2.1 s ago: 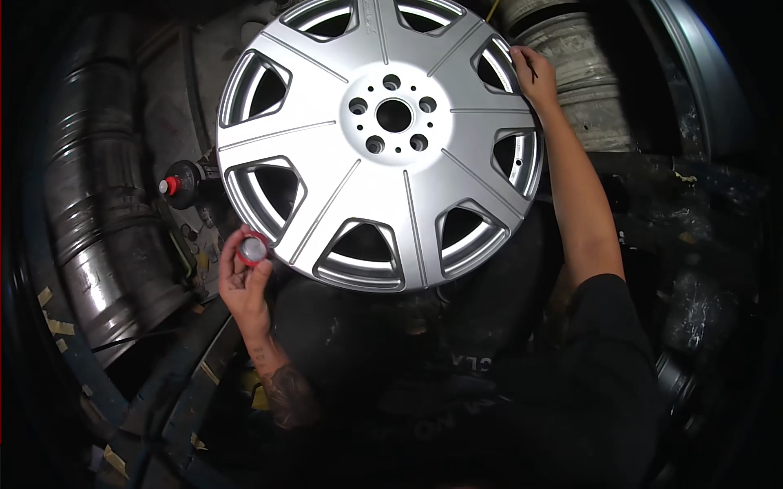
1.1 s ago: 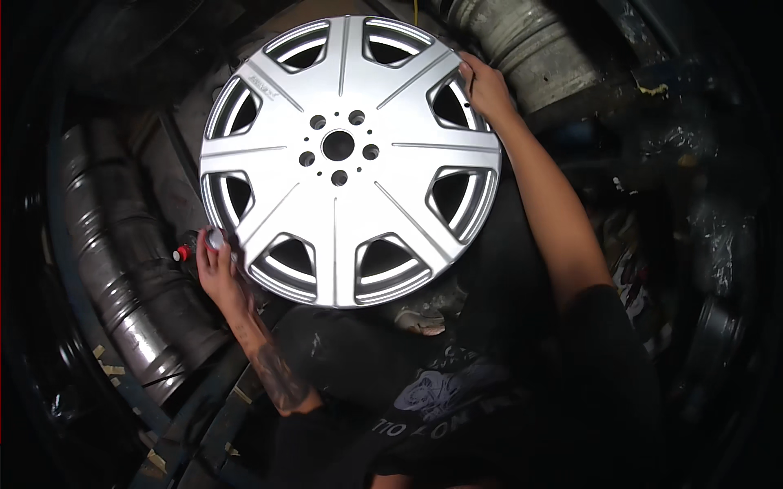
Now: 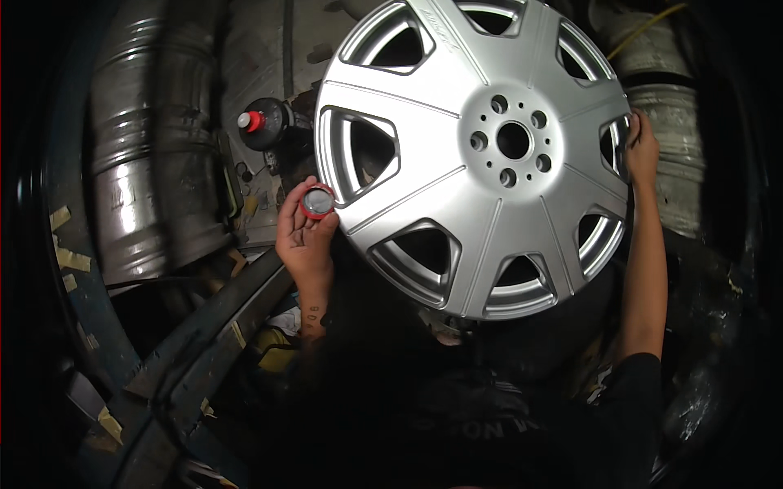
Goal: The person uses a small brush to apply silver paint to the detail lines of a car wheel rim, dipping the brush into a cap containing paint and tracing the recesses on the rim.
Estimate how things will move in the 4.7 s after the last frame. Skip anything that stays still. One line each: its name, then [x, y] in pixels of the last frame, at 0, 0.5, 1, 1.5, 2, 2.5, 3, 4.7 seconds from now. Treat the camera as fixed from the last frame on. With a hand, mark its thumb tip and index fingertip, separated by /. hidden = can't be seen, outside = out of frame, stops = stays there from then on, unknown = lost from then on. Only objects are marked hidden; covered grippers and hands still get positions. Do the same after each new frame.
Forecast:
silver car wheel rim: [513, 141] [514, 141] [513, 142] [509, 144] [511, 147] [505, 150] [502, 147] [493, 142]
red cap of silver paint: [318, 202] [326, 179] [330, 58] [321, 148] [326, 100] [323, 72] [296, 114] [306, 94]
thin black paintbrush: [636, 134] [635, 138] [625, 139] [607, 97] [596, 69] [600, 65] [619, 69] hidden
left hand: [334, 212]/[300, 182] [340, 191]/[311, 157] [340, 70]/[325, 42] [329, 166]/[312, 133] [334, 114]/[320, 80] [330, 81]/[312, 52] [307, 126]/[285, 98] [319, 104]/[299, 80]
right hand: [635, 115]/[634, 109] [637, 118]/[636, 113] [632, 125]/[631, 114] [616, 94]/[613, 77] [595, 48]/[598, 56] [588, 49]/[581, 51] [599, 55]/[584, 49] [610, 55]/[601, 40]

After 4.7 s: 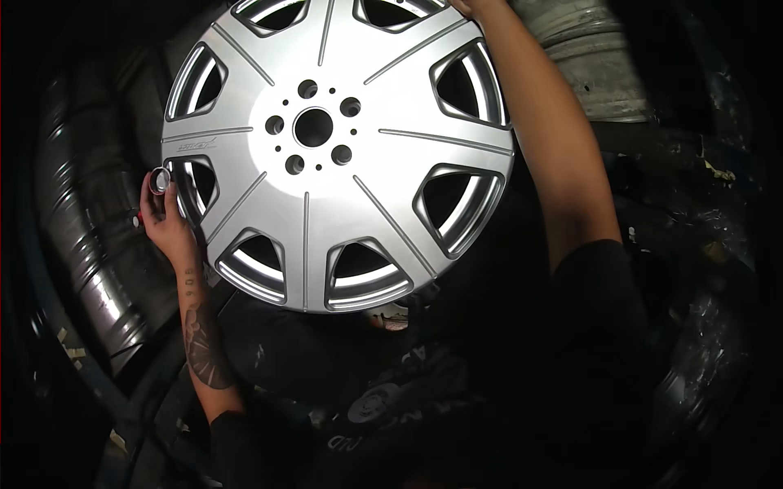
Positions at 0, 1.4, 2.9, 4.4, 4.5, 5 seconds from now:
silver car wheel rim: [313, 127] [390, 87] [306, 121] stops
red cap of silver paint: [160, 181] [216, 213] [229, 248] stops
thin black paintbrush: hidden [543, 45] [227, 223] [233, 247] stops
left hand: [170, 183]/[154, 172] [216, 216]/[197, 199] [246, 258]/[208, 240] [252, 258]/[212, 242] stops
right hand: outside [527, 39]/[535, 32] [227, 235]/[228, 217] [241, 255]/[230, 249] stops

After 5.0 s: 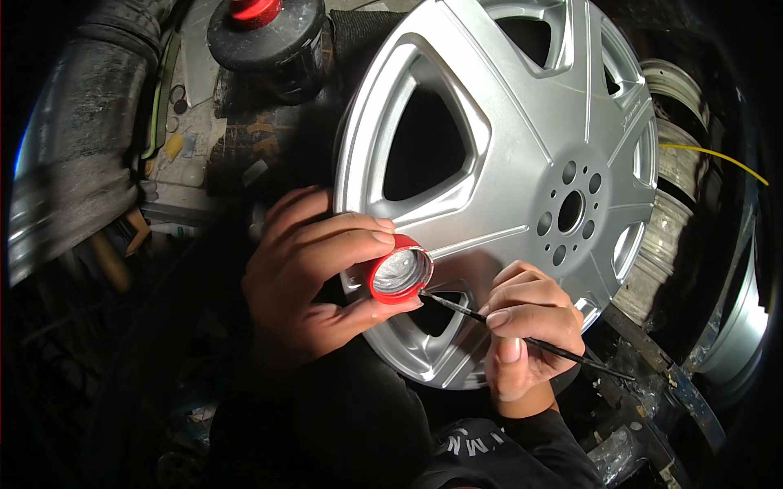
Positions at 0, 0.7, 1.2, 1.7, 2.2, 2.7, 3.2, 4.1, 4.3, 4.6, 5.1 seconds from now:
red cap of silver paint: [399, 269] [377, 268] [379, 264] [374, 262] [374, 262] [375, 261] [371, 263] [367, 264] [366, 264] [364, 264] [356, 265]
thin black paintbrush: [527, 336] [539, 266] [534, 259] stops
left hand: [409, 298]/[380, 241] [400, 310]/[358, 234] [393, 318]/[349, 221] [388, 319]/[342, 217] [391, 324]/[344, 216] [390, 326]/[346, 217] [389, 320]/[349, 214] [386, 324]/[340, 215] [386, 324]/[339, 215] [383, 326]/[336, 215] [378, 321]/[325, 217]
right hand: [493, 331]/[493, 316] [516, 266]/[508, 256] [509, 258]/[502, 248] stops

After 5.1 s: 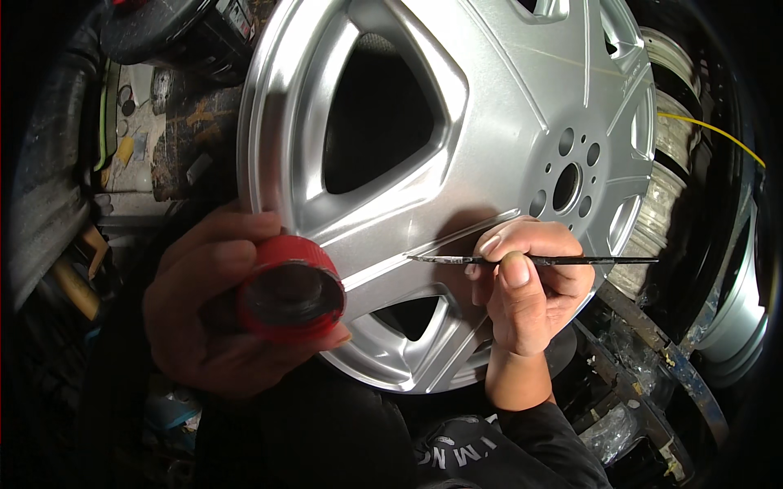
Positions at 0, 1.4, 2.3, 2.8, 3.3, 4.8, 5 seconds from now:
silver car wheel rim: [566, 188] [565, 180] [562, 211] [563, 202] stops
red cap of silver paint: [291, 290] [203, 81] [292, 72] [369, 71] [381, 53] hidden hidden
thin black paintbrush: [533, 259] [566, 329] [559, 392] [463, 486] outside [530, 313] [527, 312]
left hand: [335, 348]/[231, 239] [214, 119]/[198, 28] [314, 112]/[280, 9] [417, 116]/[356, 5] [436, 112]/[374, 1] [287, 138]/[225, 18] [268, 161]/[214, 36]
right hand: [502, 255]/[495, 246] [572, 332]/[568, 322] [556, 391]/[554, 382] [429, 485]/[439, 481] outside/[435, 485] [496, 312]/[489, 306] [493, 313]/[487, 307]

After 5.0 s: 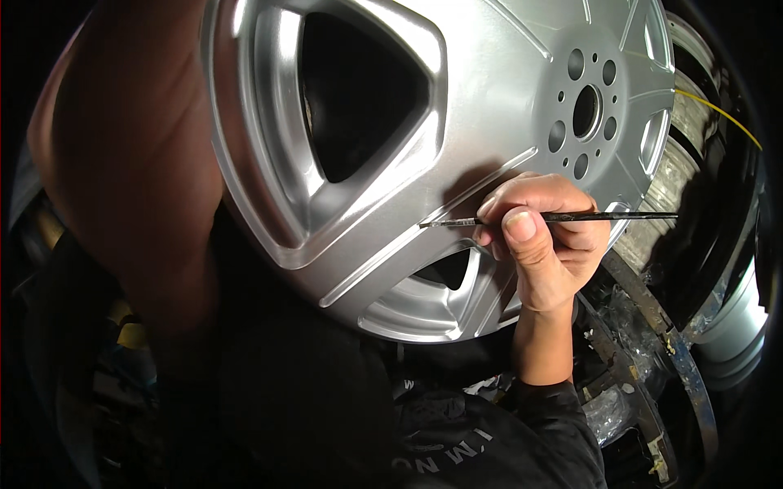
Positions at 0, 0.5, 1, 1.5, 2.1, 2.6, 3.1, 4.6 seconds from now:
silver car wheel rim: [587, 112] [587, 112] [587, 112] [587, 112] [587, 112] [585, 111] [556, 86] [544, 81]
thin black paintbrush: [548, 218] [548, 216] [549, 216] [549, 216] [553, 214] [667, 244] [630, 221] [619, 231]

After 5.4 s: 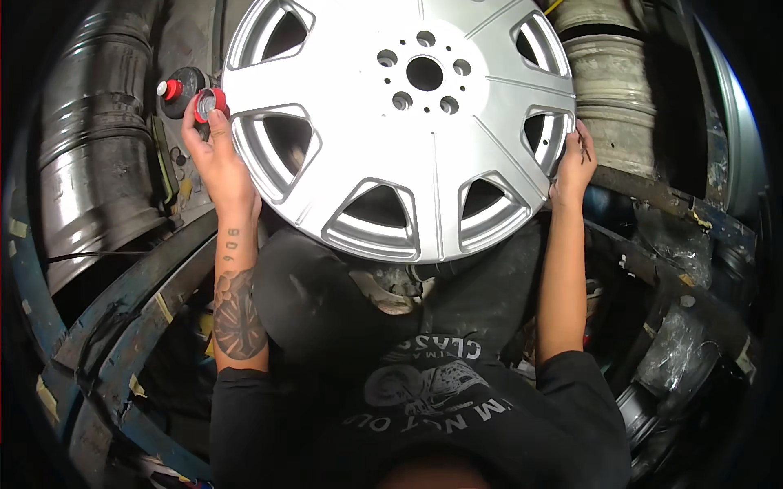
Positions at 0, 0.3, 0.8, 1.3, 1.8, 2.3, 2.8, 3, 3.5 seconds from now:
silver car wheel rim: [425, 73] [425, 73] [422, 80] [418, 81] [421, 83] [422, 79] [419, 76] [405, 79] [341, 69]
red cap of silver paint: [209, 106] [224, 30] [211, 119] [195, 123] [201, 182] [200, 139] [209, 160] [238, 226] [281, 175]
thin black paintbrush: [584, 147] [590, 147] [594, 84] [601, 148] [602, 111] [601, 111] [604, 104] [586, 65] [333, 184]
left hand: [212, 108]/[202, 98] [219, 30]/[221, 14] [213, 128]/[208, 103] [195, 146]/[202, 129] [214, 193]/[205, 173] [208, 150]/[202, 130] [216, 168]/[206, 142] [240, 222]/[230, 193] [279, 196]/[259, 161]
right hand: [572, 131]/[573, 121] [575, 135]/[576, 124] [574, 74]/[576, 63] [582, 114]/[578, 112] [581, 91]/[580, 93] [582, 90]/[583, 91] [582, 77]/[583, 79] [576, 48]/[577, 42] [320, 194]/[325, 175]

